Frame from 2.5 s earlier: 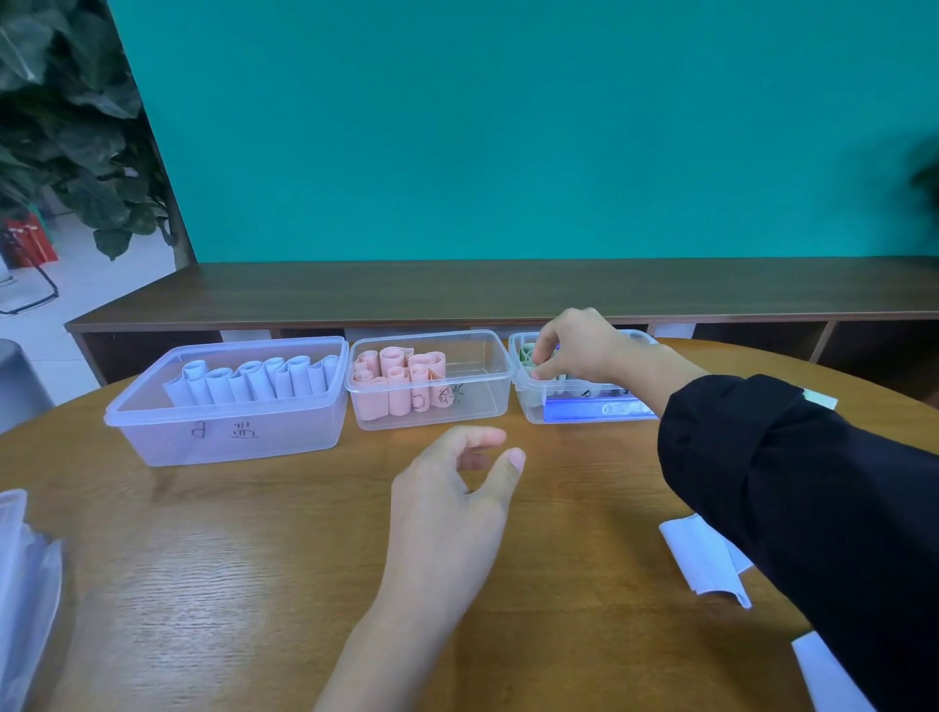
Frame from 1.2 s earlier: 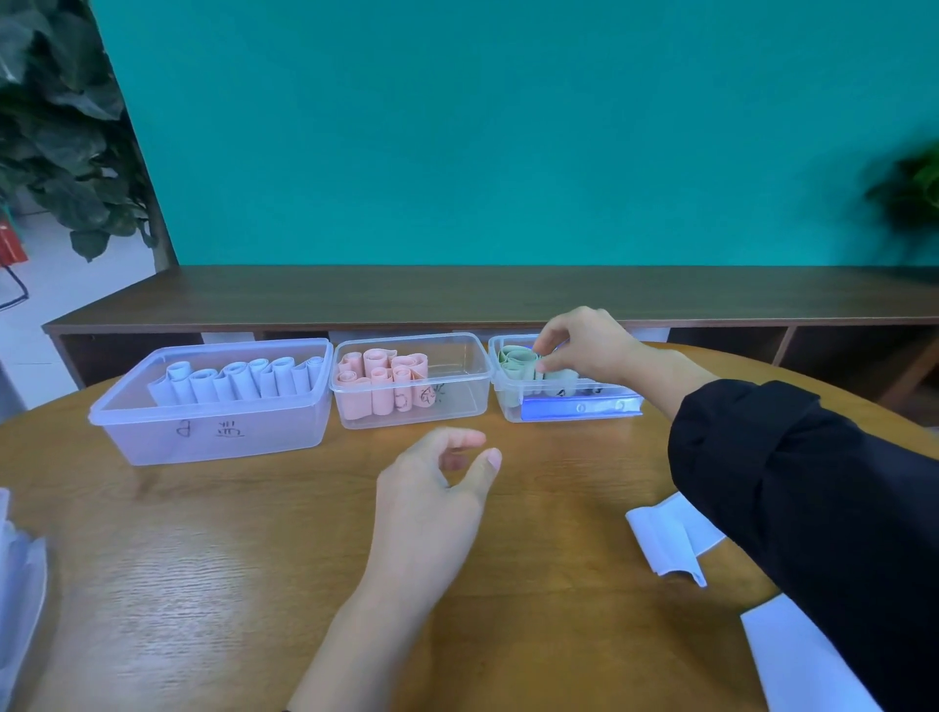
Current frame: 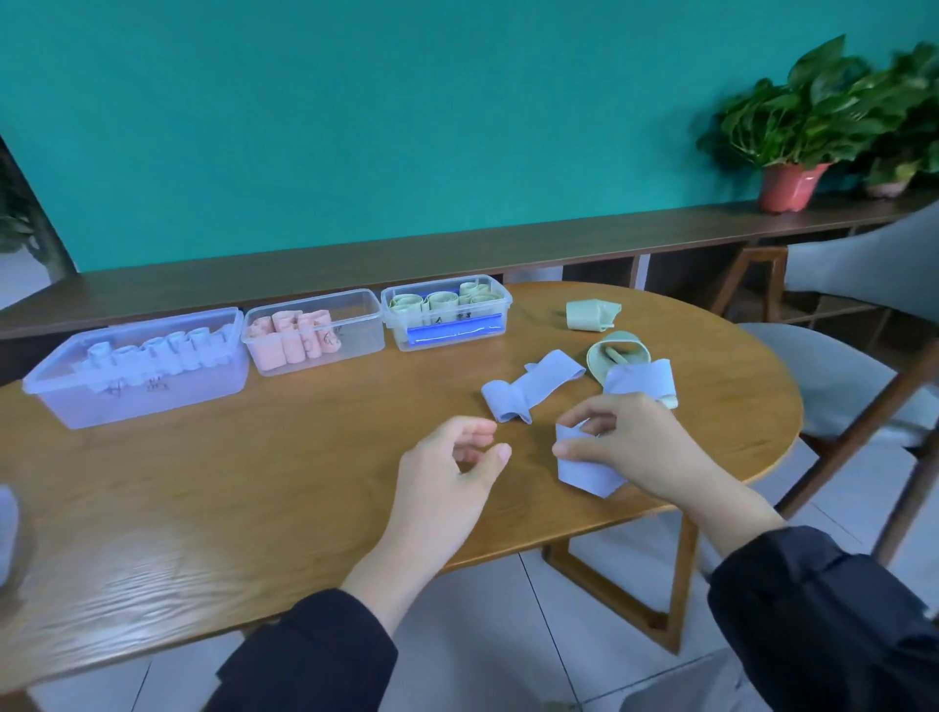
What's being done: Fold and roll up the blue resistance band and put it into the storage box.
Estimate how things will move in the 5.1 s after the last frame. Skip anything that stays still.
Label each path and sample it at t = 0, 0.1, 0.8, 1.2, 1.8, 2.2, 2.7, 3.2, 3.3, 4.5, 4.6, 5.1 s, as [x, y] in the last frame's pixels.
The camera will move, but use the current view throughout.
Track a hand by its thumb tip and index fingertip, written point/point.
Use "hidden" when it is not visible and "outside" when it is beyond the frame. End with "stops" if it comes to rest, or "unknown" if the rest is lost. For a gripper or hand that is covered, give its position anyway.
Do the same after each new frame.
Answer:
blue resistance band: [591, 462] [574, 460] [330, 472] [234, 484] [280, 469] [271, 456] [286, 456] [320, 497] [319, 489] [298, 489] [295, 488] [299, 496]
left hand: [505, 446]/[498, 428] [511, 439]/[508, 423] [261, 380]/[219, 335] [183, 366]/[141, 301] [216, 378]/[201, 354] [227, 373]/[221, 340] [252, 381]/[281, 359] [306, 492]/[294, 451] [301, 493]/[277, 443] [306, 544]/[300, 530] [313, 574]/[302, 557] [309, 611]/[292, 601]
right hand: [551, 449]/[561, 430] [539, 440]/[547, 420] [314, 404]/[316, 331] [241, 359]/[255, 271] [262, 428]/[255, 355] [248, 376]/[238, 351] [246, 245]/[250, 226] [301, 331]/[305, 321] [302, 347]/[307, 333] [337, 560]/[334, 532] [336, 575]/[337, 548] [337, 590]/[356, 576]

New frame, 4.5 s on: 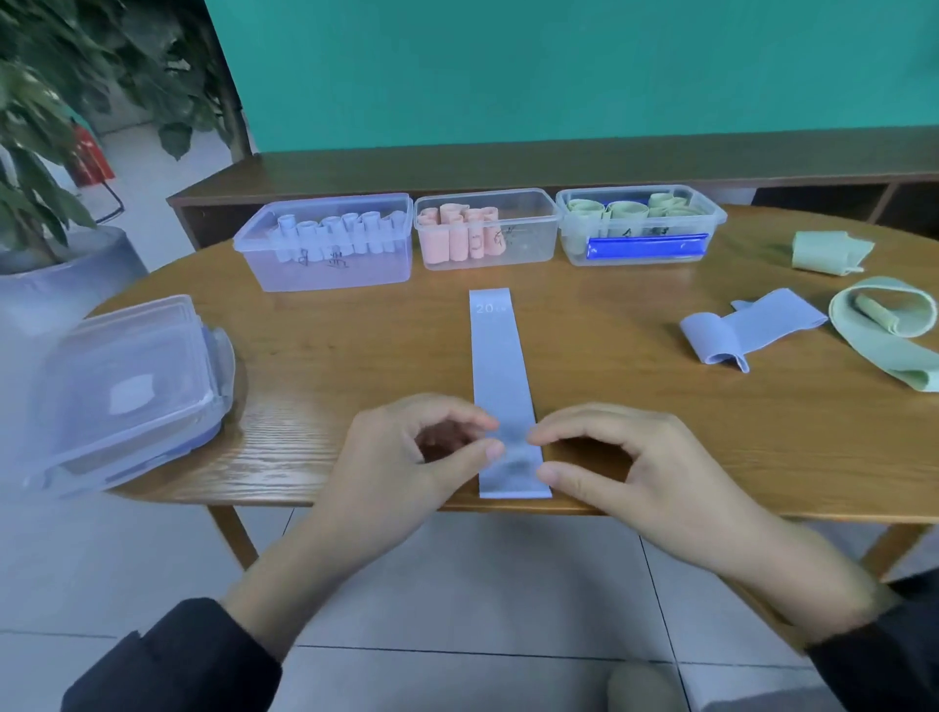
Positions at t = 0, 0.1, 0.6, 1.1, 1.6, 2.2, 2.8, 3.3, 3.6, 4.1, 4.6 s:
left hand: [500, 446]/[494, 430] [514, 479]/[500, 458] [502, 513]/[484, 498] [495, 487]/[485, 494] [490, 484]/[503, 482] [493, 484]/[494, 484] [482, 457]/[495, 467] [497, 471]/[493, 446] [517, 495]/[491, 440] [529, 511]/[485, 425] [515, 484]/[485, 424]
right hand: [539, 471]/[529, 441] [536, 487]/[532, 458] [534, 501]/[550, 492] [530, 494]/[553, 501] [529, 497]/[525, 493] [522, 495]/[529, 492] [524, 469]/[533, 460] [527, 440]/[536, 439] [531, 431]/[537, 432] [528, 470]/[511, 439] [525, 471]/[512, 438]

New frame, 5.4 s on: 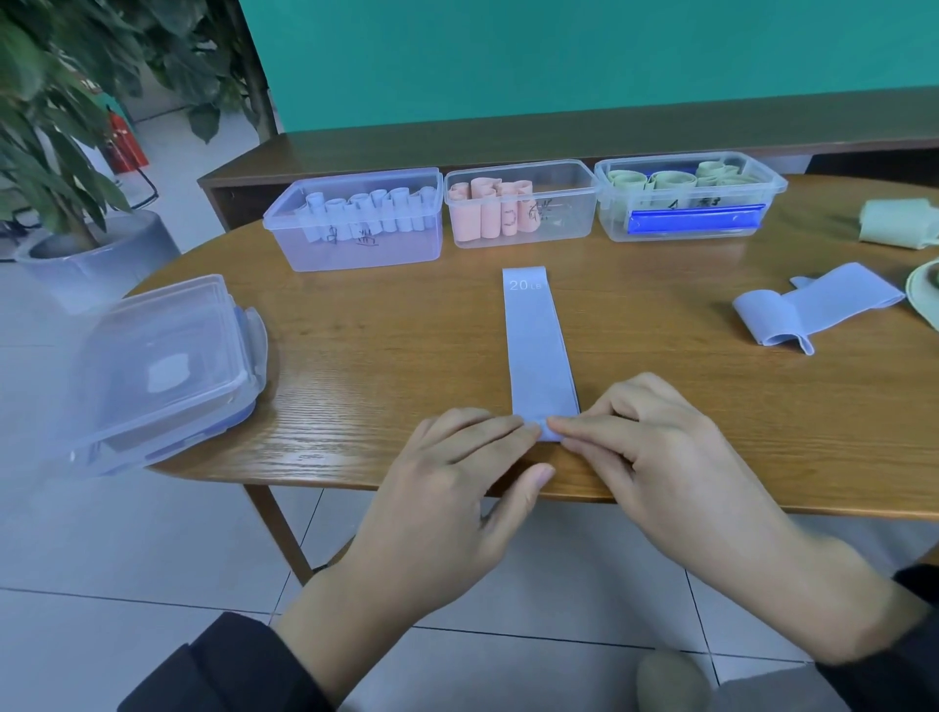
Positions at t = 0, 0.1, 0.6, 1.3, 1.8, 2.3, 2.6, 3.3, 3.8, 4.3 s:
blue resistance band: [537, 355] [536, 355] [535, 350] [534, 338] [535, 334] [534, 326] [534, 324] [536, 314] [538, 326] [534, 333]
left hand: [539, 464]/[531, 425] [539, 461]/[532, 426] [560, 456]/[533, 415] [583, 451]/[523, 381] [577, 448]/[528, 389] [578, 433]/[535, 351] [577, 434]/[532, 369] [571, 403]/[544, 346] [532, 374]/[536, 365] [522, 385]/[526, 386]
right hand: [575, 436]/[559, 419] [574, 433]/[557, 418] [574, 426]/[562, 427] [567, 418]/[547, 396] [564, 404]/[536, 381] [560, 401]/[544, 368] [556, 393]/[540, 354] [558, 376]/[540, 339] [543, 304]/[523, 292] [534, 291]/[530, 277]

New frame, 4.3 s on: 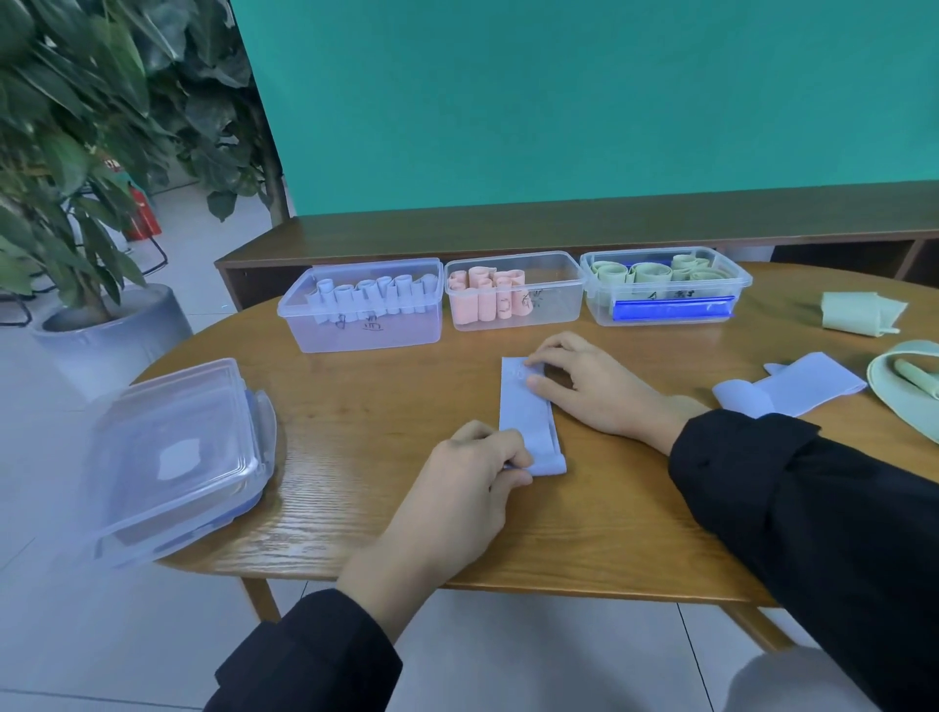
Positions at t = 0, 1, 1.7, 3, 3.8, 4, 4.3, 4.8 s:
blue resistance band: [530, 418] [523, 411] [521, 394] [529, 377] [515, 371] [507, 356] [506, 347] [465, 387]
left hand: [519, 472]/[523, 474] [522, 474]/[506, 467] [525, 409]/[490, 380] [535, 327]/[480, 269] [501, 300]/[482, 308] [477, 288]/[488, 327] [511, 360]/[500, 340] [478, 407]/[463, 392]
right hand: [529, 377]/[525, 362] [518, 344]/[523, 330] [516, 349]/[516, 338] [540, 309]/[516, 343] [522, 376]/[510, 355] [523, 355]/[510, 342] [527, 343]/[510, 337] [479, 391]/[466, 379]

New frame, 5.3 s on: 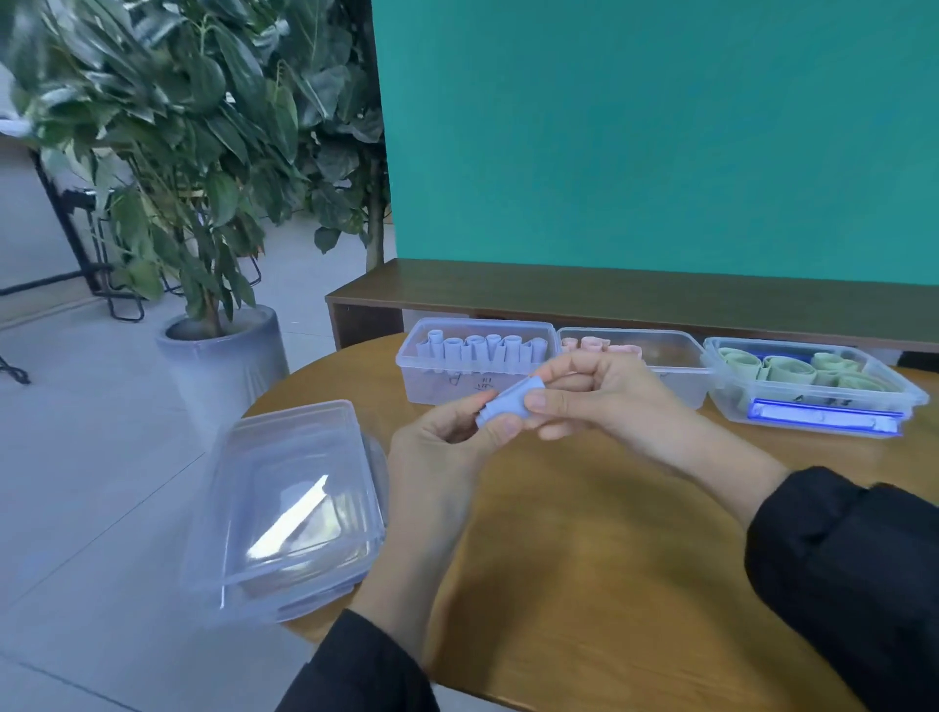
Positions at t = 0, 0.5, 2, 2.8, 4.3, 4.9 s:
blue resistance band: [509, 402] [465, 323] [426, 347] [422, 344] [432, 368] [432, 368]
blue resistance band: hidden hidden hidden hidden outside [928, 584]
left hand: [517, 422]/[497, 393] [427, 372]/[396, 354] [423, 367]/[405, 356] [429, 373]/[410, 361] [862, 605]/[844, 547] [839, 593]/[802, 519]
right hand: [532, 403]/[531, 387] [469, 322]/[479, 313] [421, 356]/[426, 343] [423, 350]/[431, 334] outside [877, 559]/[875, 549]

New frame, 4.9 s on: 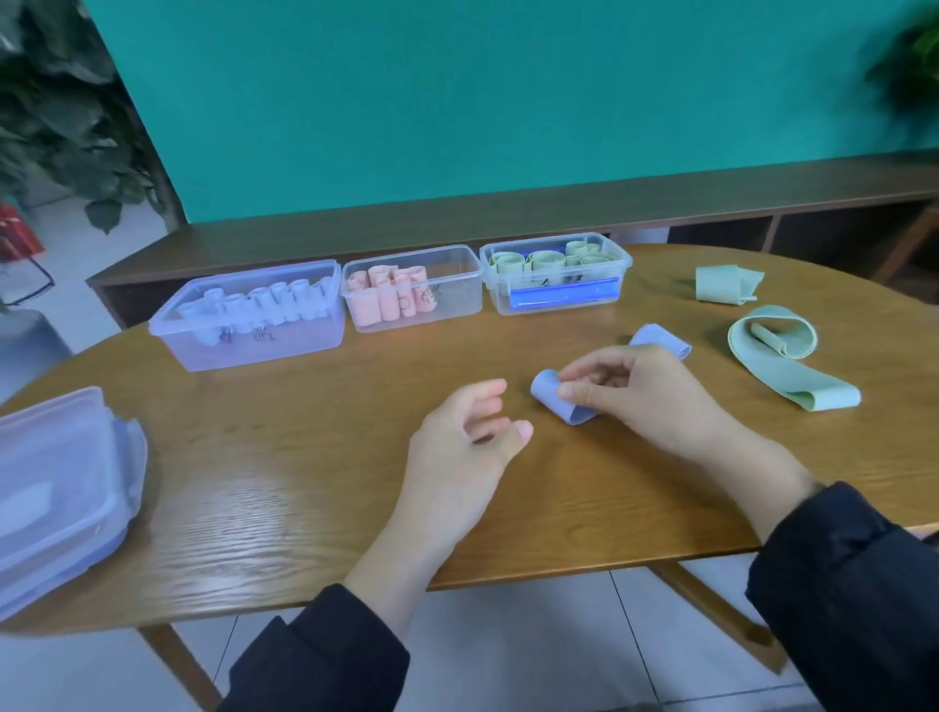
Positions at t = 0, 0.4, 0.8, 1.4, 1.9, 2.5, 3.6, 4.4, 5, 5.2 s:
blue resistance band: [569, 396] [552, 402] [518, 405] [432, 462] [341, 544] [376, 520] [402, 512] [402, 520] [397, 494] [412, 508]
left hand: [528, 424]/[506, 377] [522, 424]/[504, 376] [498, 389]/[493, 362] [376, 322]/[390, 309] [256, 254]/[274, 242] [334, 347]/[321, 348] [332, 385]/[337, 397] [361, 354]/[376, 352] [328, 356]/[326, 353] [359, 369]/[352, 377]
right hand: [559, 391]/[562, 384] [538, 407]/[548, 369] [502, 388]/[505, 344] [426, 331]/[421, 312] [316, 328]/[338, 362] [375, 383]/[379, 393] [398, 367]/[399, 386] [381, 361]/[387, 384] [425, 306]/[428, 348] [434, 322]/[410, 350]

